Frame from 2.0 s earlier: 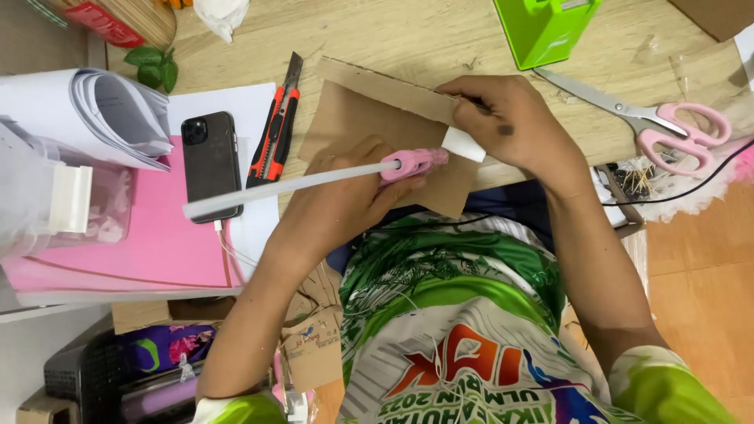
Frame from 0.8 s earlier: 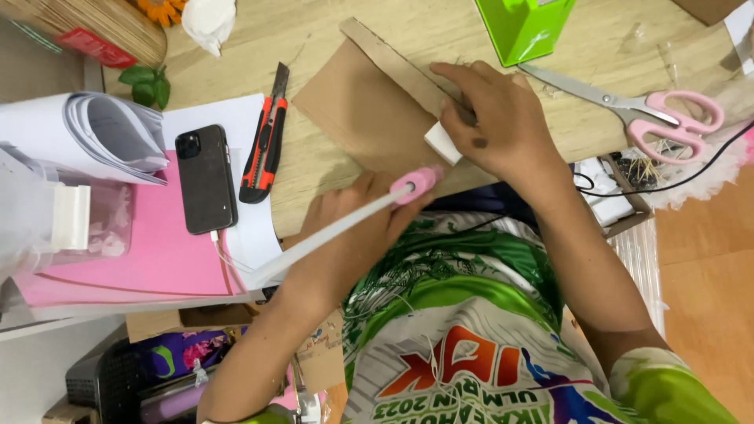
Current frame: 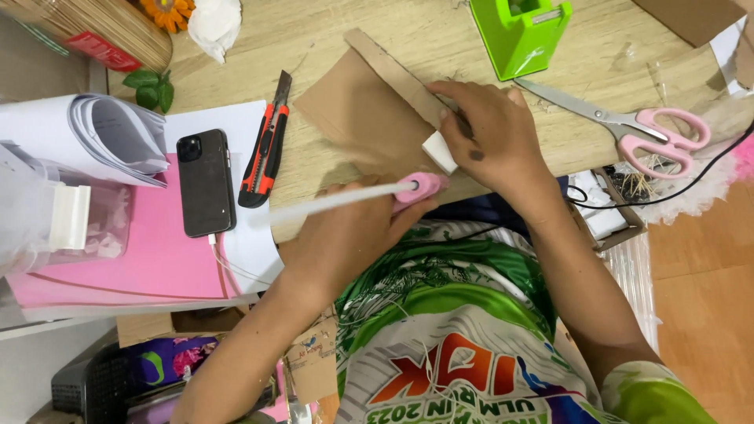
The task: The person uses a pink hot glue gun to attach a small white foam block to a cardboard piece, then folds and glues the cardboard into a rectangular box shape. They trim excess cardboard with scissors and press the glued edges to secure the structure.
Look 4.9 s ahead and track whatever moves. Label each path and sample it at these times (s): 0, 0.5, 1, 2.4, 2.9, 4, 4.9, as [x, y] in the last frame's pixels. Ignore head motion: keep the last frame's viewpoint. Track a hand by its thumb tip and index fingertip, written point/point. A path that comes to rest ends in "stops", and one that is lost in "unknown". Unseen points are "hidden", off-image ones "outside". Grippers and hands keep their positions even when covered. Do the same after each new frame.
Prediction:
pink hot glue gun: [419, 186] [414, 180] [408, 175] [398, 180] [403, 174] [383, 183] [365, 189]
folded cardboard piece with white foam block: [379, 112] [379, 104] [376, 103] [379, 102] [379, 103] [388, 98] [389, 101]
left hand: [431, 202]/[413, 203] [423, 193]/[425, 175] [420, 186]/[389, 189] [412, 194]/[405, 181] [417, 188]/[419, 165] [393, 197]/[397, 173] [375, 204]/[370, 189]
right hand: [453, 116]/[429, 92] [452, 111]/[433, 91] [453, 114]/[433, 92] [455, 116]/[433, 89] [449, 116]/[431, 92] [458, 107]/[443, 83] [461, 106]/[445, 82]

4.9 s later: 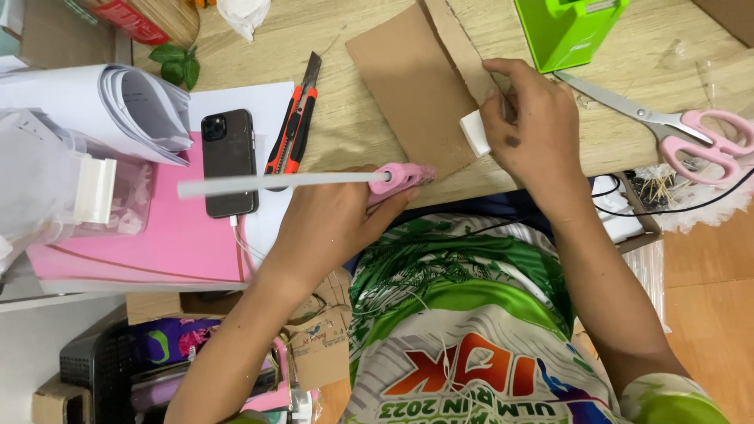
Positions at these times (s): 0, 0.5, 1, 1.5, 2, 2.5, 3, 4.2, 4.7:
pink hot glue gun: [398, 178] [417, 162] [384, 178] [407, 155] [406, 156] [407, 146] [387, 153] [397, 169] [403, 165]
left hand: [408, 193]/[402, 178] [426, 177]/[386, 183] [393, 194]/[376, 186] [419, 170]/[420, 144] [414, 171]/[413, 148] [422, 164]/[418, 141] [402, 167]/[380, 154] [405, 185]/[410, 157] [411, 179]/[426, 154]

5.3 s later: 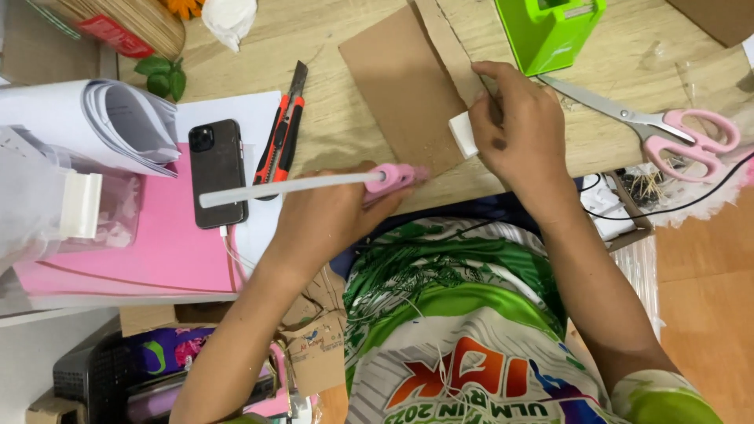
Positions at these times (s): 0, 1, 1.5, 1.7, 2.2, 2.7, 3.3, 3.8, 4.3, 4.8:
pink hot glue gun: [392, 179] [396, 150] [352, 134] [329, 128] [347, 106] [342, 114] stops
folded cardboard piece with white foam block: [415, 90] [416, 88] [415, 87] [414, 90] [555, 24] [534, 34] [499, 42] [505, 50] [508, 53] [593, 61]
left hand: [408, 192]/[420, 169] [411, 166]/[409, 142] [365, 146]/[341, 142] [326, 157]/[307, 125] [340, 140]/[323, 96] [509, 226]/[487, 179] [486, 199]/[483, 184] [474, 203]/[464, 212] [509, 232]/[467, 205] [494, 243]/[470, 187]
right hand: [486, 97]/[474, 73] [488, 99]/[477, 69] [484, 81]/[472, 69] [455, 125]/[474, 68] [596, 75]/outside [576, 127]/[603, 45] [505, 140]/[604, 54] [499, 156]/[591, 70] [528, 175]/[610, 63] [510, 216]/[519, 118]

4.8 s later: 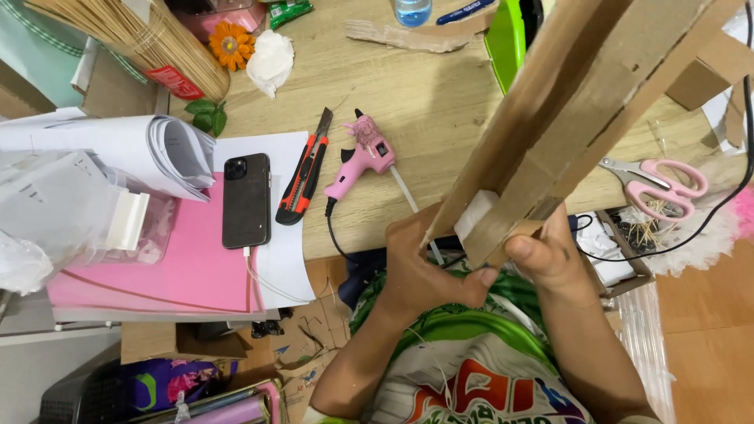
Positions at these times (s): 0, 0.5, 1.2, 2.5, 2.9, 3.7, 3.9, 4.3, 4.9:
pink hot glue gun: [364, 153] [364, 153] [364, 153] [364, 153] [367, 139] [457, 233] [456, 225] [455, 228] [525, 268]
folded cardboard piece with white foam block: [571, 118] [549, 118] [527, 162] [567, 174] [584, 132] [578, 190] [576, 188] [569, 189] [552, 181]
left hand: [494, 262]/[473, 214] [490, 251]/[466, 215] [463, 248]/[443, 186] [455, 259]/[382, 129] [352, 181]/[344, 143] [474, 247]/[459, 246] [454, 227]/[439, 230] [464, 241]/[447, 231] [499, 264]/[494, 276]
right hand: [508, 245]/[515, 162] [499, 226]/[498, 173] [473, 227]/[465, 231] [494, 232]/[507, 158] [518, 207]/[525, 111] [478, 199]/[549, 140] [473, 190]/[548, 139] [473, 191]/[546, 139] [471, 178]/[533, 128]

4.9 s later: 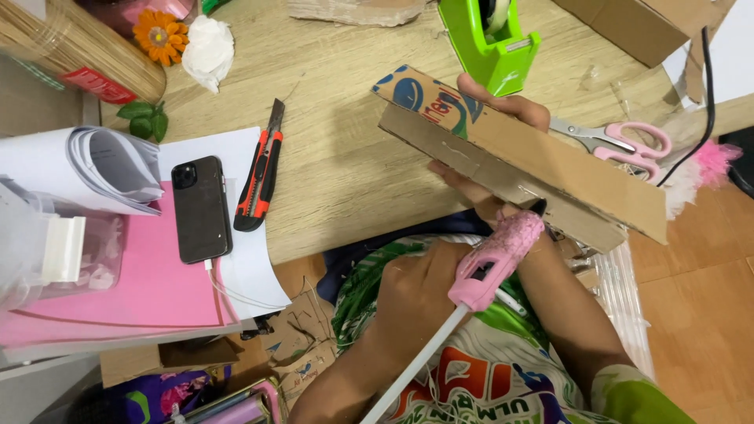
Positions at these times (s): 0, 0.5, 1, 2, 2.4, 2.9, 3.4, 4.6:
pink hot glue gun: [498, 257] [558, 284] [480, 237] [429, 219] [419, 203] [449, 234] [518, 282] [497, 270]
folded cardboard piece with white foam block: [518, 163] [518, 152] [520, 156] [512, 170] [508, 161] [511, 161] [503, 155] [500, 149]
left hand: [471, 255]/[467, 267] [525, 291]/[511, 280] [476, 251]/[455, 246] [434, 233]/[418, 226] [432, 222]/[405, 227] [451, 250]/[434, 257] [519, 308]/[488, 292] [488, 295]/[470, 277]
right hand: [435, 166]/[494, 106] [443, 158]/[498, 102] [453, 175]/[509, 106] [429, 171]/[496, 113] [434, 165]/[487, 110] [426, 156]/[497, 107] [424, 155]/[487, 102] [421, 153]/[481, 97]

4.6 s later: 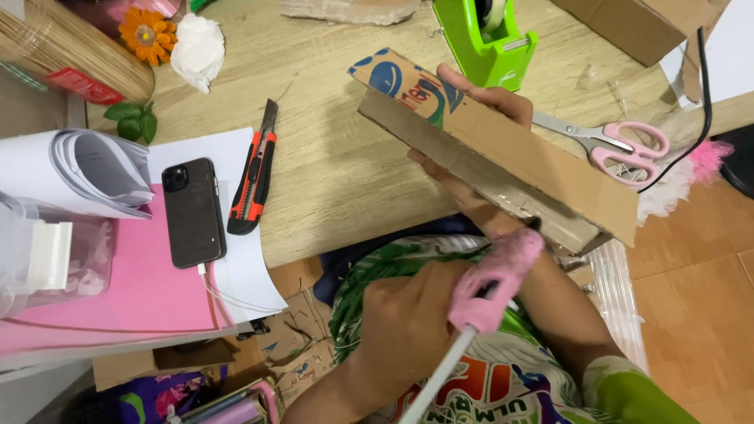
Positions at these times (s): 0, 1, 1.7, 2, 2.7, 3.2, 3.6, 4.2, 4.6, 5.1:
pink hot glue gun: [497, 278] [395, 210] [461, 243] [506, 261] [289, 201] [325, 150] [312, 158] stops
folded cardboard piece with white foam block: [497, 153] [512, 159] [510, 154] [503, 149] [556, 110] [574, 101] [509, 131] [510, 121] [495, 113] [483, 111]
left hand: [488, 302]/[469, 282] [405, 226]/[397, 226] [454, 254]/[433, 271] [504, 276]/[472, 271] [308, 223]/[304, 241] [337, 183]/[305, 150] [443, 257]/[394, 174] [456, 251]/[411, 193] [447, 249]/[410, 195] [447, 244]/[418, 199]
right hand: [417, 158]/[477, 101] [431, 163]/[486, 102] [443, 178]/[484, 100] [423, 172]/[481, 97] [470, 156]/[481, 127] [503, 198]/[498, 73] [467, 219]/[446, 103] [475, 212]/[465, 101] [469, 204]/[460, 136] [466, 198]/[456, 134]

